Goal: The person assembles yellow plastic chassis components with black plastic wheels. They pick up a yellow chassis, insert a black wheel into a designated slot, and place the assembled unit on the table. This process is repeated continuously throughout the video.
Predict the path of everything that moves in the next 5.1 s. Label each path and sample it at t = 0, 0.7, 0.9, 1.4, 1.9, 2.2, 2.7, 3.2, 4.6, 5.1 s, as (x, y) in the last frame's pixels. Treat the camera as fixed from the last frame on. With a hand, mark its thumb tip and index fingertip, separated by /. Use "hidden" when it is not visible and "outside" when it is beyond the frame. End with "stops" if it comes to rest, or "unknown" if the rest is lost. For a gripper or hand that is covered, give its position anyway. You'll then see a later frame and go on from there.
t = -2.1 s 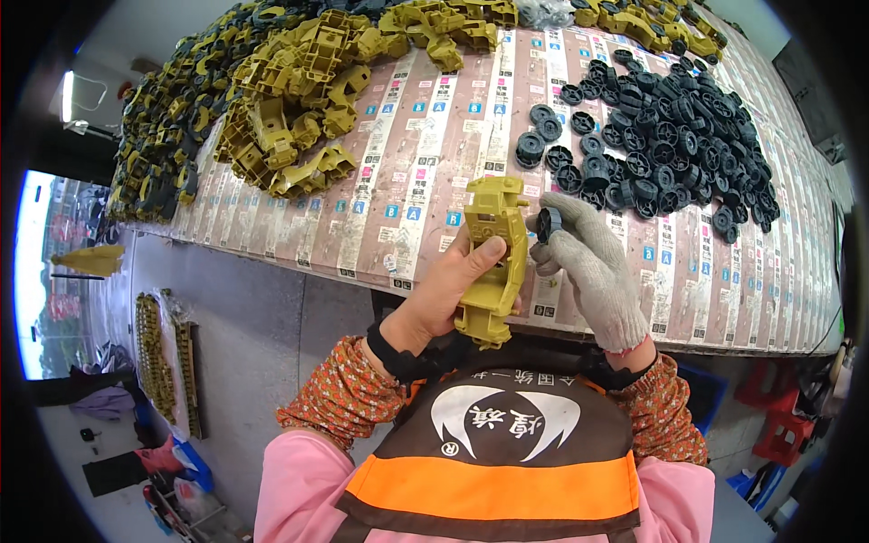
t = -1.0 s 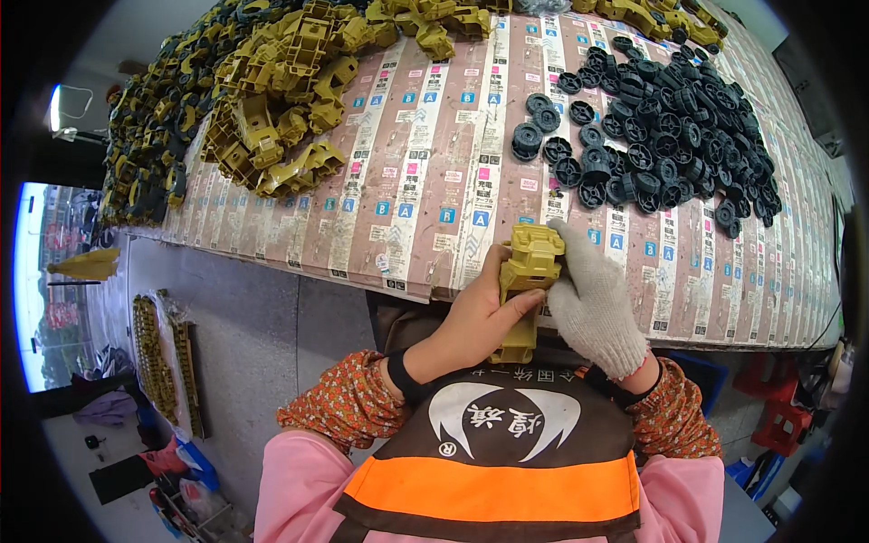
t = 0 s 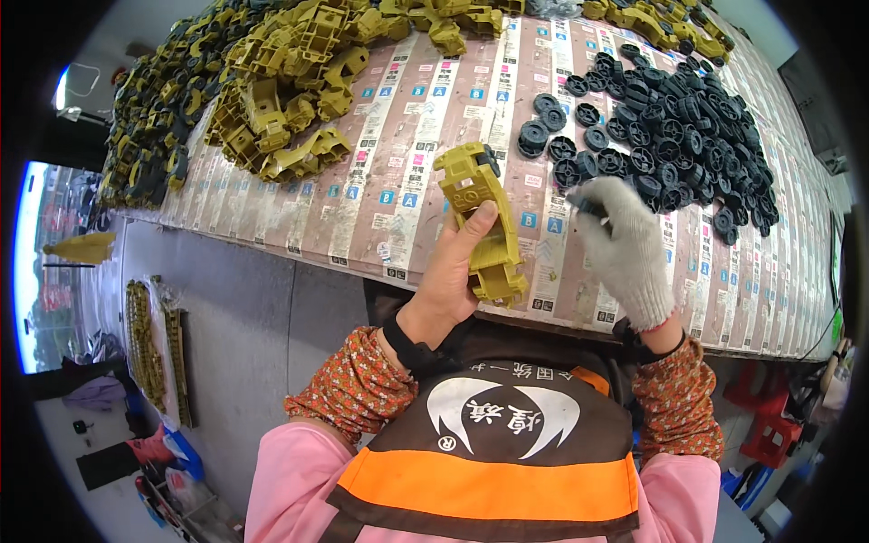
yellow plastic chassis: (482, 224) (493, 221) (494, 223) (513, 232) (503, 233) (506, 260) (534, 242) (518, 282) (480, 232) (483, 219)
black plastic wheel: (584, 202) (544, 250) (542, 254) hidden hidden hidden hidden hidden hidden hidden
black plastic wheel: (595, 193) (595, 193) (595, 193) (595, 193) (591, 193) (591, 205) (584, 226) (564, 223) (501, 184) (501, 166)
black plastic wheel: (587, 164) (587, 164) (587, 164) (587, 164) (587, 164) (587, 164) (587, 164) (587, 164) (588, 163) (533, 268)
left hand: (485, 201)/(495, 202) (505, 208)/(497, 191) (508, 211)/(496, 192) (535, 243)/(512, 197) (503, 218)/(497, 197) (508, 240)/(516, 228) (511, 249)/(498, 186) (529, 258)/(518, 215) (487, 204)/(475, 173) (491, 192)/(465, 158)
right hand: (588, 216)/(590, 201) (548, 263)/(548, 241) (548, 269)/(547, 246) (555, 298)/(541, 267) (599, 193)/(610, 187) (595, 203)/(605, 189) (583, 230)/(594, 224) (569, 238)/(571, 213) (594, 178)/(589, 146) (540, 282)/(530, 245)

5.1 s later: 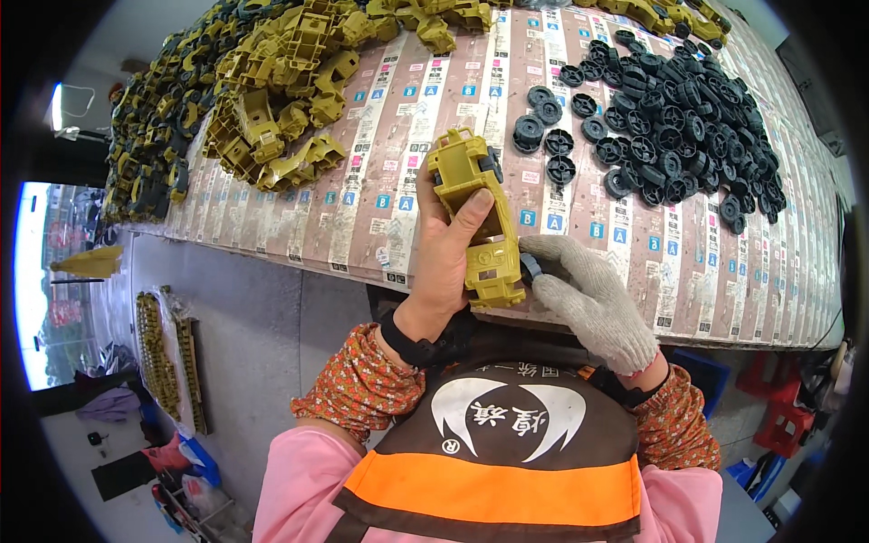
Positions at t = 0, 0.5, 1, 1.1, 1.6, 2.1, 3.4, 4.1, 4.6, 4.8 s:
yellow plastic chassis: (478, 220) (509, 236) (536, 77) (574, 15) hidden hidden hidden hidden hidden hidden
yellow plastic chassis: hidden hidden hidden hidden hidden outside (448, 255) (492, 285) (520, 290) (518, 292)
black plastic wheel: (547, 111) (547, 111) (547, 111) (547, 111) (547, 111) (547, 111) (565, 155) (528, 230) (512, 221) (506, 217)
left hand: (484, 192)/(456, 158) (534, 247)/(441, 170) (462, 172)/(426, 121) (432, 162)/(418, 128) (452, 31)/outside (448, 17)/outside (438, 213)/(464, 210) (511, 260)/(496, 216) (537, 305)/(518, 236) (537, 305)/(519, 236)
right hand: (539, 283)/(528, 244) (540, 314)/(527, 253) (561, 104)/(553, 120) (593, 32)/(583, 49) (610, 28)/(606, 21) (600, 125)/(594, 113) (590, 155)/(572, 138) (540, 236)/(531, 202) (553, 285)/(548, 234) (554, 282)/(542, 241)

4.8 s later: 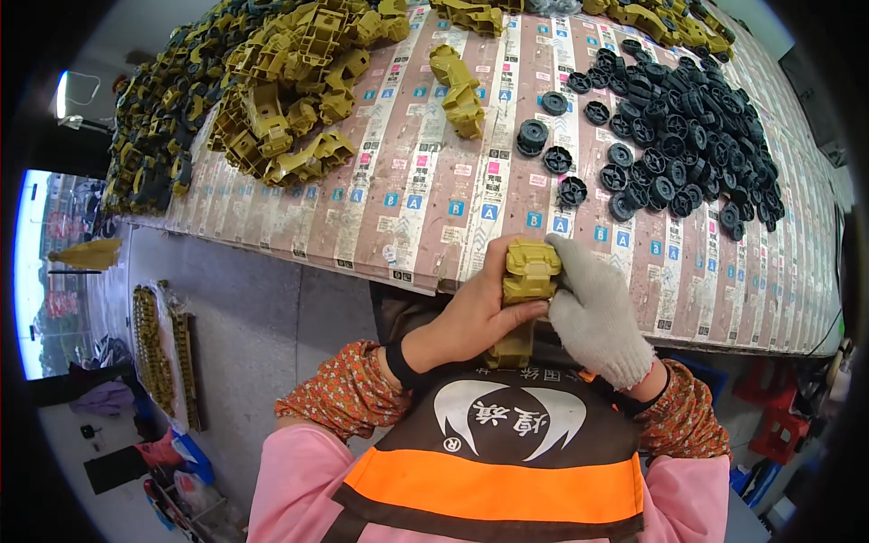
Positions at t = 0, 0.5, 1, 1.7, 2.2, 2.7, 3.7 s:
yellow plastic chassis: (524, 292) (478, 268) (493, 269) (470, 240) (514, 267) (500, 255) (452, 243)
black plastic wheel: (514, 218) (499, 209) (511, 202) (474, 174) hidden hidden hidden
black plastic wheel: (572, 191) (576, 199) (549, 217) (522, 275) hidden hidden hidden
left hand: (542, 305)/(525, 237) (486, 230)/(482, 209) (492, 226)/(498, 212) (484, 219)/(449, 179) (534, 273)/(511, 191) (466, 237)/(467, 190) (439, 207)/(460, 202)
right hand: (560, 283)/(548, 242) (573, 200)/(584, 190) (552, 230)/(549, 210) (534, 306)/(528, 262) (567, 259)/(564, 210) (566, 262)/(554, 261) (542, 136)/(541, 109)

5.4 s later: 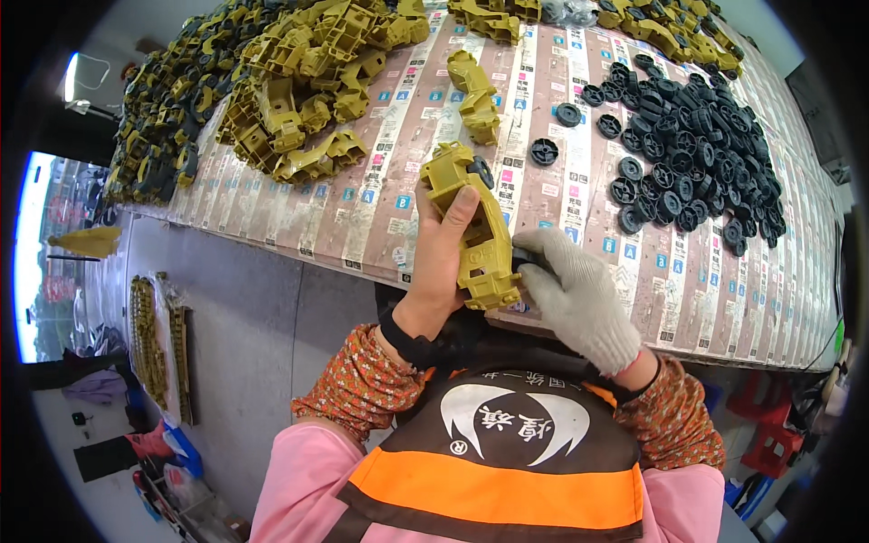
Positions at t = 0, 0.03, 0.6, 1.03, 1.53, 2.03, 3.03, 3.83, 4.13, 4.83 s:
yellow plastic chassis: (472, 228) (474, 227) (477, 222) (518, 146) outside hidden hidden hidden hidden hidden
yellow plastic chassis: (474, 98) (474, 98) (474, 98) (474, 98) (474, 98) (489, 101) (486, 165) (504, 264) (513, 261) (496, 269)
black plastic wheel: (481, 171) (483, 170) (492, 185) hidden hidden hidden hidden hidden hidden hidden
black plastic wheel: (568, 115) (568, 115) (568, 115) (568, 115) (568, 115) (568, 115) (527, 183) (550, 218) (554, 213) (526, 222)
left hand: (473, 191)/(460, 173) (475, 191)/(459, 172) (505, 213)/(428, 156) (522, 156)/(462, 106) (374, 112)/(362, 89) (503, 87)/(460, 88) (494, 143)/(484, 134) (515, 231)/(502, 203) (529, 248)/(506, 202) (510, 246)/(488, 205)
right hand: (532, 264)/(527, 245) (533, 267)/(528, 245) (532, 299)/(525, 262) (532, 225)/(555, 177) outside/(654, 5) (601, 104)/(596, 95) (527, 195)/(522, 172) (557, 230)/(542, 195) (558, 235)/(545, 207) (542, 221)/(531, 210)

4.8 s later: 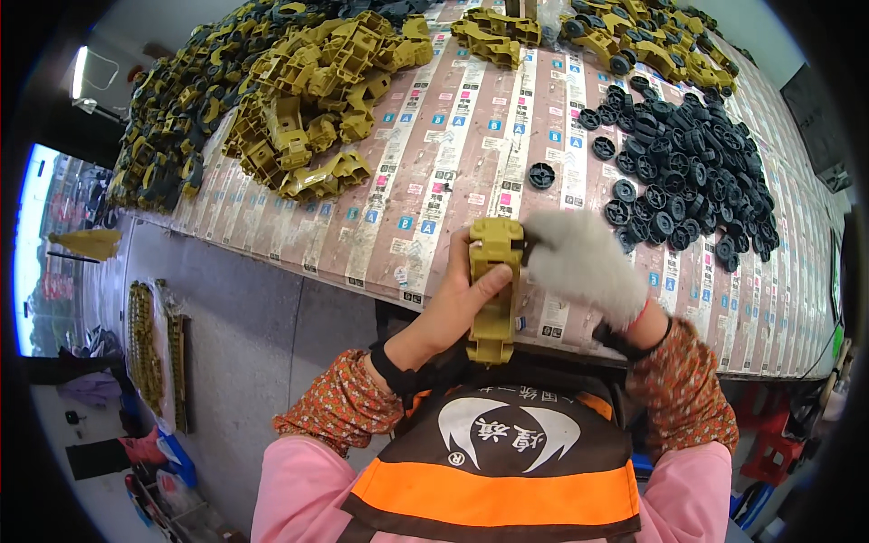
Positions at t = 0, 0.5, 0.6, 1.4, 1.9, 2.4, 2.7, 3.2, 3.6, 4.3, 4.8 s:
yellow plastic chassis: (494, 289) (444, 251) (448, 249) (480, 251) (528, 266) (597, 254) (564, 244) (595, 268) (583, 265) (562, 269) (566, 285)
black plastic wheel: (524, 244) (448, 185) (450, 183) hidden hidden hidden hidden hidden hidden hidden hidden
black plastic wheel: (540, 175) (533, 205) (519, 248) hidden hidden hidden hidden hidden hidden hidden hidden
left hand: (508, 267)/(488, 227) (455, 216)/(445, 200) (459, 215)/(447, 199) (505, 242)/(454, 194) (543, 283)/(525, 203) (557, 282)/(552, 215) (537, 235)/(552, 221) (581, 263)/(579, 240) (581, 261)/(583, 245) (565, 250)/(563, 241) (574, 285)/(555, 233)
right hand: (539, 243)/(529, 233) (536, 213)/(540, 201) (525, 254)/(526, 240) (529, 310)/(522, 274) (575, 273)/(578, 229) (619, 295)/(615, 281) (731, 262)/(745, 248) (677, 248)/(692, 213) (688, 237)/(687, 213) (620, 269)/(621, 251) (596, 271)/(603, 241)

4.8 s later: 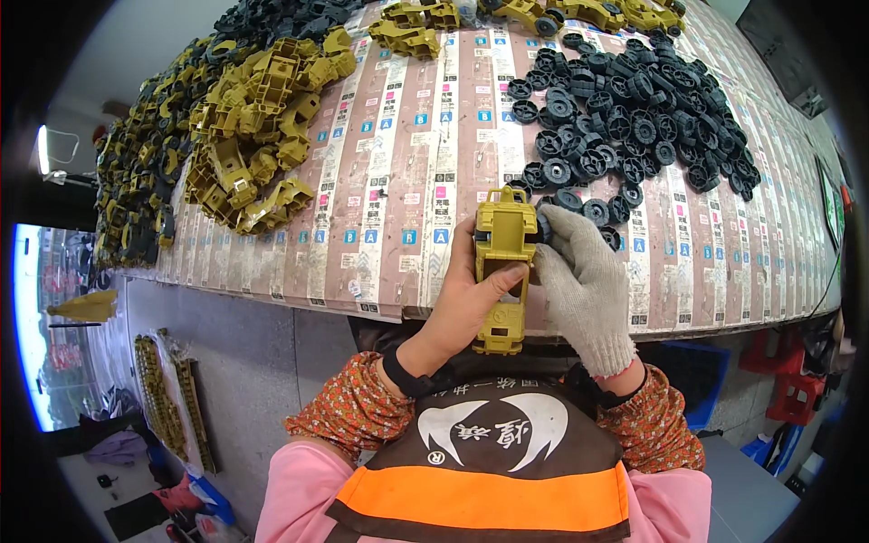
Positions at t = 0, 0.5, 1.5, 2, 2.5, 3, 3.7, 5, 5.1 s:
yellow plastic chassis: (504, 271) (524, 282) (485, 248) (483, 244) (470, 137) outside hidden hidden hidden
yellow plastic chassis: hidden hidden (401, 39) (401, 39) (401, 39) (401, 39) (396, 61) (441, 204) (437, 211)
black plastic wheel: (542, 227) (526, 214) (493, 189) hidden hidden hidden hidden hidden hidden
left hand: (521, 267)/(495, 217) (538, 302)/(514, 235) (492, 224)/(493, 212) (505, 242)/(468, 201) (452, 182)/(425, 148) (329, 141)/(318, 123) (409, 77)/(418, 52) (451, 193)/(460, 178) (449, 195)/(461, 181)
right hand: (542, 248)/(544, 215) (566, 282)/(557, 252) (543, 301)/(543, 280) (533, 325)/(526, 290) (495, 178)/(513, 163) outside (609, 179)/(601, 158) (538, 235)/(531, 201) (539, 235)/(531, 200)

